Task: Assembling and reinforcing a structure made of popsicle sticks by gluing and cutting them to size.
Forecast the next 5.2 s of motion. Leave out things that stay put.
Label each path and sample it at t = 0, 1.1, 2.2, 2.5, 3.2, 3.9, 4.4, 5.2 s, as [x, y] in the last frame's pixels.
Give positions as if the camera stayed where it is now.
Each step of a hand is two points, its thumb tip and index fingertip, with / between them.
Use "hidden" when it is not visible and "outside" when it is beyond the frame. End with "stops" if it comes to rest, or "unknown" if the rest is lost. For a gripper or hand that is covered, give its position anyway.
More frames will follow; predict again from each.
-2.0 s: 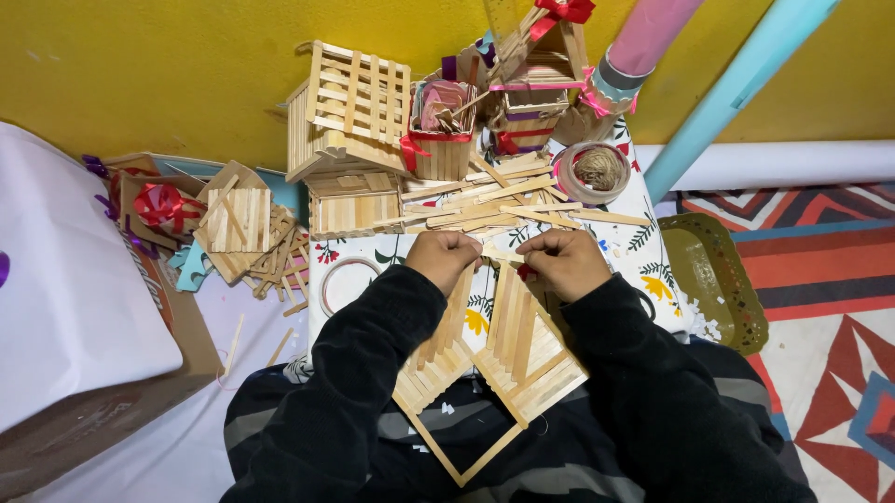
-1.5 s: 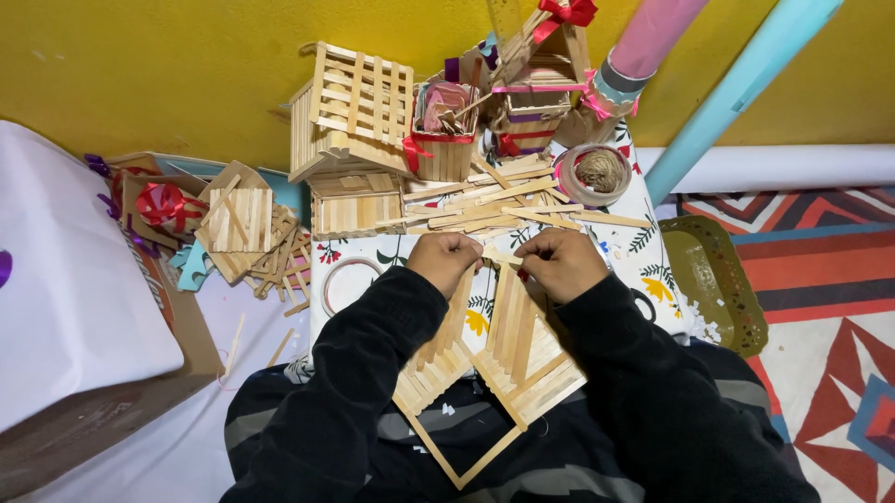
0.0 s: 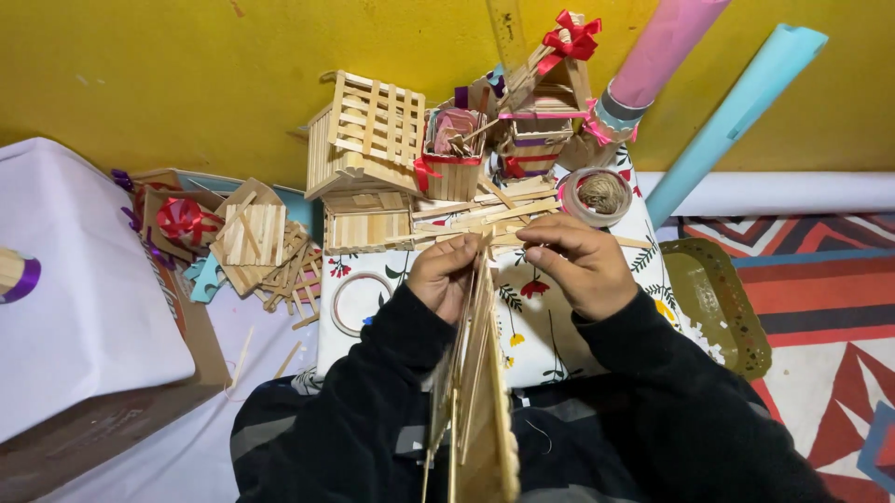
flat house-shaped popsicle stick panel: [475, 377] [421, 382] [427, 376] [428, 380] [516, 377] stops
single popsicle stick: [487, 245] [480, 249] [486, 249] [488, 251] [521, 254] [490, 281] stops
left hand: [471, 244]/[479, 255] [512, 297]/[525, 287] [515, 300]/[536, 301] [517, 299]/[532, 302] [467, 264]/[472, 272] [474, 283]/[485, 285] [473, 283]/[483, 287] [479, 275]/[489, 284]
right hand: [523, 257]/[520, 238] [518, 284]/[512, 273] [524, 285]/[519, 272] [524, 288]/[518, 274] [590, 234]/[568, 232] [492, 288]/[493, 284] [490, 287]/[492, 281] [498, 285]/[498, 283]

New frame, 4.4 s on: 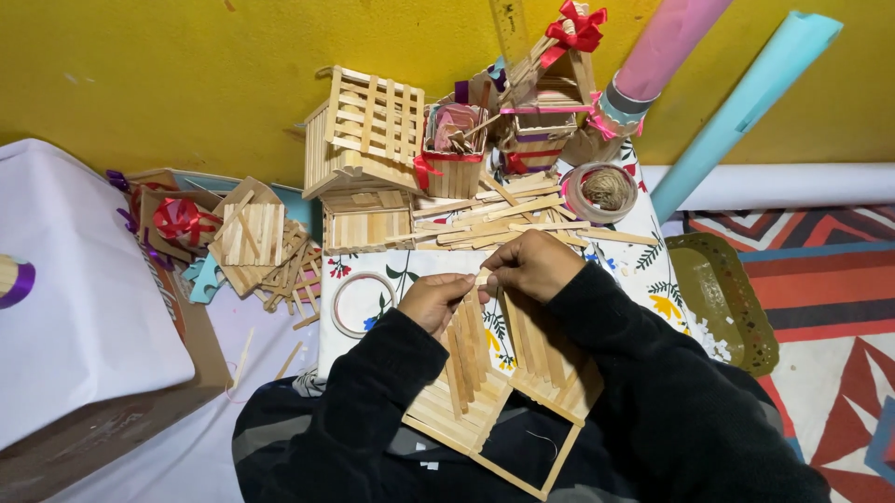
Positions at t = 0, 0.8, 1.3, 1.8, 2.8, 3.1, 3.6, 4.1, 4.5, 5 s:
flat house-shaped popsicle stick panel: [513, 380] [517, 379] [518, 382] [515, 385] [521, 381] [519, 382] [523, 378] [524, 381] [531, 362] [531, 363]
single popsicle stick: [485, 277] [488, 274] [509, 276] [495, 281] [497, 283] [495, 283] [523, 278] [499, 278] [510, 259] [510, 259]
left hand: [470, 281]/[480, 284] [475, 273]/[486, 282] [479, 282]/[487, 294] [480, 279]/[493, 289] [496, 288]/[496, 287] [494, 290]/[496, 293] [491, 289]/[498, 293] [494, 288]/[501, 296] [479, 275]/[486, 281] [480, 275]/[485, 281]
right hand: [487, 285]/[490, 278] [495, 283]/[495, 280] [516, 265]/[511, 262] [504, 283]/[514, 287] [507, 286]/[512, 290] [507, 287]/[512, 292] [516, 242]/[511, 241] [451, 152]/[422, 144] [459, 138]/[450, 141] [450, 138]/[445, 145]

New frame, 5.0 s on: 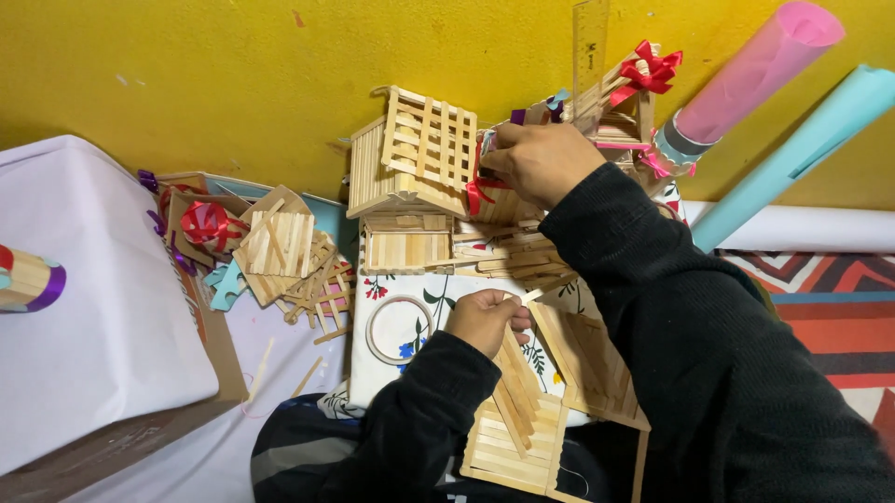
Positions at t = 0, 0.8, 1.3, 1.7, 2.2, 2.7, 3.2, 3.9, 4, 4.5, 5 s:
pen with black grip: hidden [524, 126] [615, 271] [602, 297] [591, 301] stops
right hand: [499, 163]/[492, 169] [551, 117]/[549, 106] [653, 251]/[630, 254] [559, 292]/[576, 295] [544, 297]/[557, 300] stops

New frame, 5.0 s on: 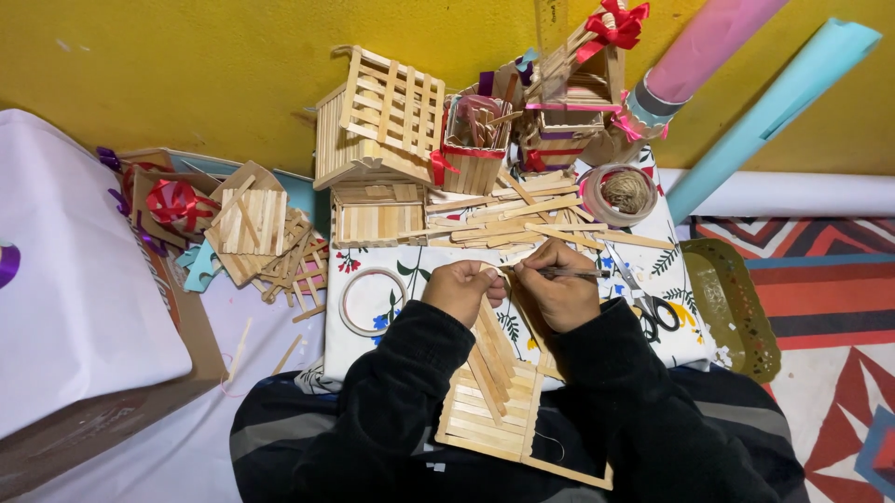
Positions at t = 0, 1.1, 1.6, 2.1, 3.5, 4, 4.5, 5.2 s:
single popsicle stick: [519, 257] [519, 255] [518, 258] [521, 259] [523, 258] [524, 262] [512, 264] [538, 241]
pen with black grip: [561, 271] [561, 270] [587, 267] [572, 268] [587, 251] [560, 204] [531, 217] [531, 217]
left hand: [488, 272]/[491, 273] [487, 271]/[490, 274] [486, 271]/[491, 274] [488, 273]/[491, 274] [490, 272]/[493, 275] [494, 274]/[494, 274] [492, 271]/[490, 269] [477, 261]/[475, 252]
right hand: [517, 268]/[531, 274] [517, 267]/[530, 270] [542, 254]/[551, 254] [579, 243]/[534, 235] [542, 264]/[570, 225] [563, 236]/[578, 201] [526, 269]/[523, 257] [548, 253]/[543, 243]

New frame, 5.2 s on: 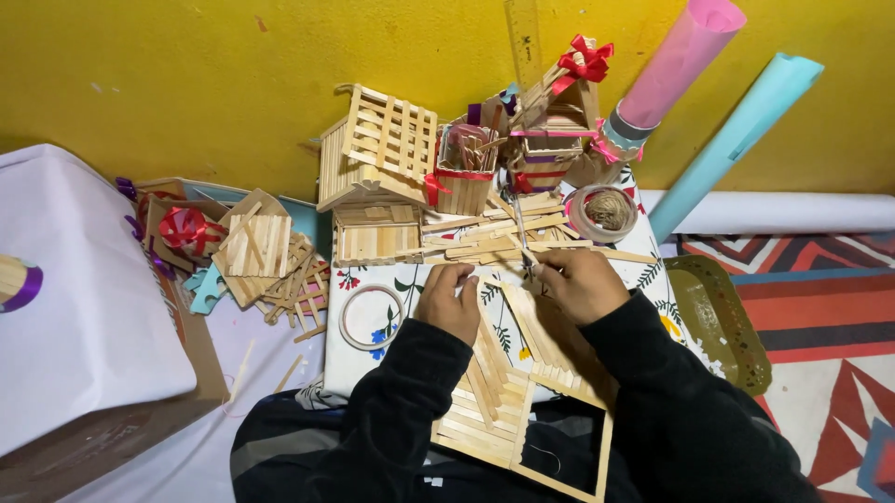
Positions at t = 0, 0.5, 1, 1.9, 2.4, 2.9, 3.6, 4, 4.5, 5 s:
single popsicle stick: [531, 258] [532, 328] [516, 318] [499, 311] [501, 311] [502, 312] [501, 330] stops
black-handled scissors: [634, 311] [634, 311] [629, 304] [680, 320] [582, 379] [558, 386] [529, 374] stops
left hand: [474, 279]/[472, 270] [522, 347]/[512, 322] [504, 337]/[510, 317] [488, 330]/[494, 321] [491, 324]/[497, 320] [492, 326]/[498, 324] [501, 332]/[507, 333] [504, 335]/[506, 343] stops
right hand: [541, 270]/[536, 260] [515, 345]/[527, 348] [629, 321]/[635, 303] [657, 369]/[671, 334] [609, 398]/[563, 365] [561, 425]/[546, 388] [526, 404]/[519, 384] stops

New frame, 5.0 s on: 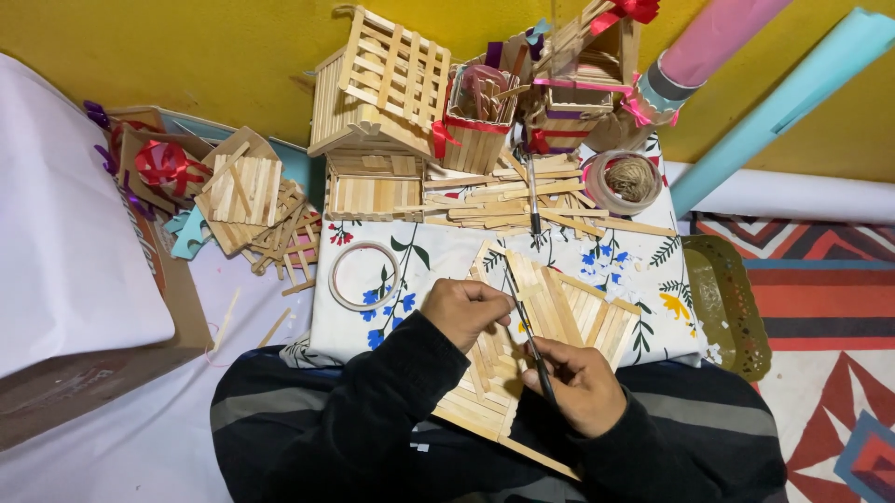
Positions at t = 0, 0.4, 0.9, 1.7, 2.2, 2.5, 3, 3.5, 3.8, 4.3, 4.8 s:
single popsicle stick: [505, 302] [507, 303] [507, 302] [486, 306] [472, 287] [470, 281] [472, 294] [475, 299] [473, 286] [480, 343] [484, 349]
black-handled scissors: [531, 340] [535, 340] [538, 344] [564, 340] [618, 301] stops
left hand: [509, 307]/[509, 313] [510, 309]/[511, 313] [511, 306]/[510, 313] [517, 322]/[520, 308] [506, 294]/[502, 274] [497, 293]/[500, 274] [505, 304]/[501, 292] [514, 312]/[508, 290] [479, 293]/[491, 268] [469, 348]/[481, 341] [482, 359]/[485, 347]
right hand: [526, 379]/[519, 351] [527, 381]/[520, 347] [528, 378]/[520, 353] [576, 364]/[568, 358] [625, 343]/[639, 338] [626, 338]/[626, 331] [591, 344]/[585, 327] [516, 316]/[518, 310] [538, 300]/[538, 297] [581, 280]/[577, 276] [642, 264]/[645, 257]

